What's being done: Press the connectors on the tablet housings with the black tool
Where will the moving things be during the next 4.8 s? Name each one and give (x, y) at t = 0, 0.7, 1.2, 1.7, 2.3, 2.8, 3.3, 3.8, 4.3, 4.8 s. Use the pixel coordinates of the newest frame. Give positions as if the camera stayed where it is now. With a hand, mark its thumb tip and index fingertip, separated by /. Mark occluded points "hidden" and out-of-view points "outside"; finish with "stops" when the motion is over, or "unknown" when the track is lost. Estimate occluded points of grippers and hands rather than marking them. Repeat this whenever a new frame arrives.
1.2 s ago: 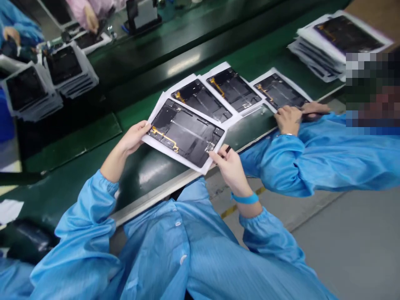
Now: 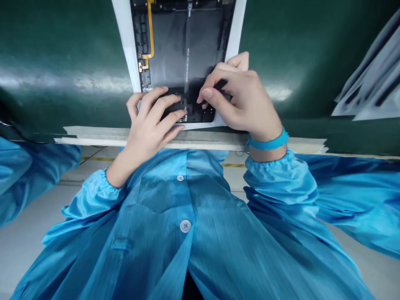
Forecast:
thin black tool: (214, 90) (214, 84) (215, 87) (234, 95) (235, 99) (219, 110) (213, 110) (215, 101) (224, 96) (214, 102)
left hand: (187, 126)/(186, 117) (184, 122)/(188, 108) (183, 122)/(190, 114) (176, 123)/(192, 116) (180, 125)/(193, 119) (184, 125)/(185, 122) (186, 124)/(181, 121) (180, 123)/(186, 118) (177, 123)/(187, 117) (177, 122)/(187, 112)
right hand: (200, 88)/(197, 106) (202, 81)/(196, 101) (200, 89)/(196, 103) (230, 90)/(214, 106) (236, 90)/(216, 108) (220, 104)/(204, 116) (213, 106)/(198, 116) (211, 96)/(199, 109) (220, 88)/(207, 104) (208, 94)/(203, 106)

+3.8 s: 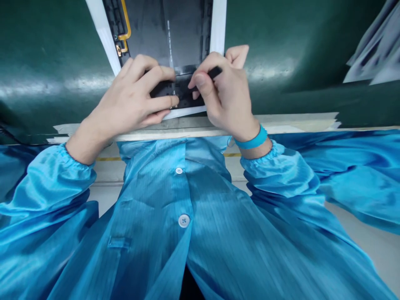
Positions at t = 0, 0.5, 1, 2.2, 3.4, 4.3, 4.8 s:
thin black tool: (203, 82) (212, 74) (203, 83) (209, 77) (224, 67) (219, 64) (216, 66)
left hand: (171, 112)/(178, 107) (168, 112)/(179, 106) (168, 112)/(179, 100) (167, 112)/(181, 99) (164, 104)/(177, 91) (176, 90)/(159, 89) (170, 100)/(160, 90)
right hand: (195, 74)/(188, 94) (204, 62)/(196, 86) (194, 74)/(192, 90) (202, 67)/(197, 84) (223, 52)/(208, 82) (216, 51)/(207, 72) (212, 51)/(199, 70)

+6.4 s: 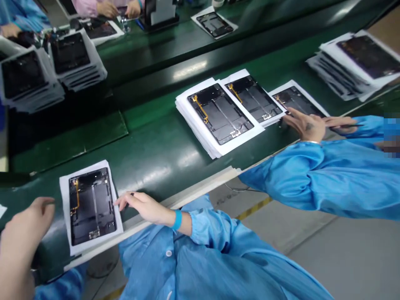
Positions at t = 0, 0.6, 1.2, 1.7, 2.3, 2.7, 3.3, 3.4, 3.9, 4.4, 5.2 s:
black tablet housing on white sheet: (220, 112) (220, 112) (217, 127) (213, 129) (149, 172) (148, 172) (148, 168) stops
thin black tool: (129, 196) (230, 172) (250, 165) (256, 157) (166, 217) (171, 185) (169, 182) (169, 182) (174, 180) (175, 181) (114, 217)
left hand: (64, 204)/(59, 216) (184, 96)/(182, 98) (178, 119)/(173, 125) (195, 112)/(187, 123) (136, 151)/(128, 155) (152, 187)/(151, 181) (160, 201)/(164, 195) (160, 201)/(164, 195) (162, 206)/(165, 194) (165, 211)/(166, 194) (117, 232)/(119, 227)
right hand: (123, 194)/(121, 211) (232, 165)/(222, 179) (255, 155)/(242, 164) (261, 151)/(243, 148) (163, 209)/(153, 212) (164, 185)/(167, 191) (163, 181)/(167, 187) (163, 181)/(167, 187) (170, 178)/(172, 185) (169, 180)/(174, 183) (107, 220)/(114, 221)

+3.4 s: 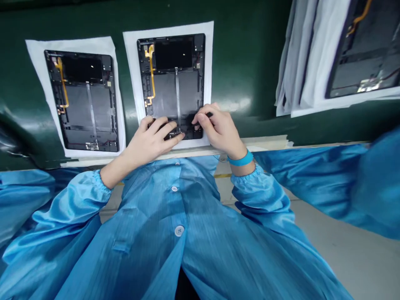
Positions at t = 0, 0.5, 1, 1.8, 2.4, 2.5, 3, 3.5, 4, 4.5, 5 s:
thin black tool: (202, 119) (211, 120) (211, 121) (114, 138) (115, 140) (132, 139) (213, 122) stops
left hand: (175, 140)/(182, 135) (176, 146)/(184, 134) (175, 152)/(184, 134) (116, 153)/(119, 149) (114, 154)/(116, 152) (113, 157)/(114, 150) (179, 144)/(182, 132) (176, 139)/(185, 133) (172, 141)/(183, 132) (178, 139)/(186, 132) (179, 139)/(186, 133)
right hand: (197, 114)/(193, 126) (211, 113)/(201, 125) (208, 116)/(203, 124) (105, 138)/(114, 142) (108, 140)/(116, 145) (125, 137)/(128, 142) (211, 117)/(201, 124) (210, 119)/(201, 127) (213, 114)/(203, 124) (210, 109)/(203, 121) (211, 113)/(204, 125)

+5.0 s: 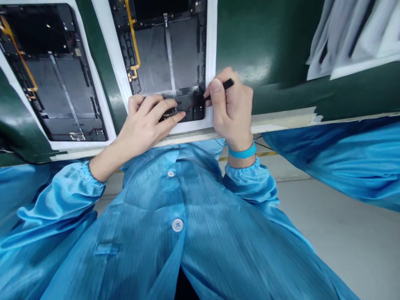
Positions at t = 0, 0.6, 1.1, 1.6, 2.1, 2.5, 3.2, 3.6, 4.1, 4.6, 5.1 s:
thin black tool: (217, 92) (204, 103) (203, 103) (198, 107) (199, 105) (200, 105) (203, 104) (201, 104) (200, 105) (198, 107) (196, 107)
left hand: (174, 122)/(183, 114) (173, 124)/(176, 119) (176, 124)/(177, 118) (172, 121)/(177, 117) (171, 124)/(179, 118) (170, 123)/(181, 117) (166, 125)/(180, 117) (167, 125)/(181, 118) (168, 123)/(180, 117) (169, 124)/(179, 118) (169, 123)/(182, 118)
right hand: (212, 82)/(204, 102) (199, 97)/(190, 111) (200, 96)/(191, 112) (194, 101)/(190, 115) (194, 101)/(187, 114) (198, 100)/(185, 111) (201, 98)/(189, 110) (199, 98)/(184, 110) (198, 101)/(189, 113) (195, 102)/(185, 113) (188, 106)/(181, 110)

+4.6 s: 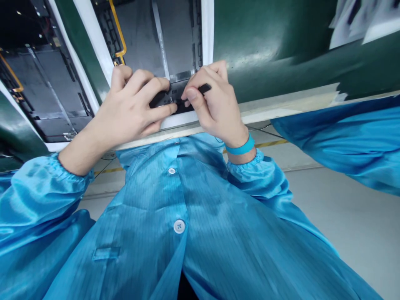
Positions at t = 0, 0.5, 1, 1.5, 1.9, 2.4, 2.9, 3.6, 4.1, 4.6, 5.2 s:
thin black tool: (194, 94) (192, 95) (205, 85) (214, 79) (204, 84) (213, 77) (217, 74) (228, 77) hidden hidden (229, 72)
left hand: (164, 117)/(175, 109) (164, 115)/(179, 109) (165, 114)/(176, 108) (167, 113)/(173, 105) (173, 114)/(181, 101) (174, 112)/(179, 99) (174, 112)/(178, 101) (175, 114)/(176, 84) (179, 113)/(173, 97) (175, 114)/(185, 83) (183, 126)/(192, 84)
right hand: (189, 87)/(181, 103) (182, 94)/(177, 100) (202, 76)/(189, 93) (219, 65)/(196, 88) (203, 73)/(190, 92) (218, 60)/(199, 87) (220, 60)/(200, 86) (226, 61)/(213, 89) unknown

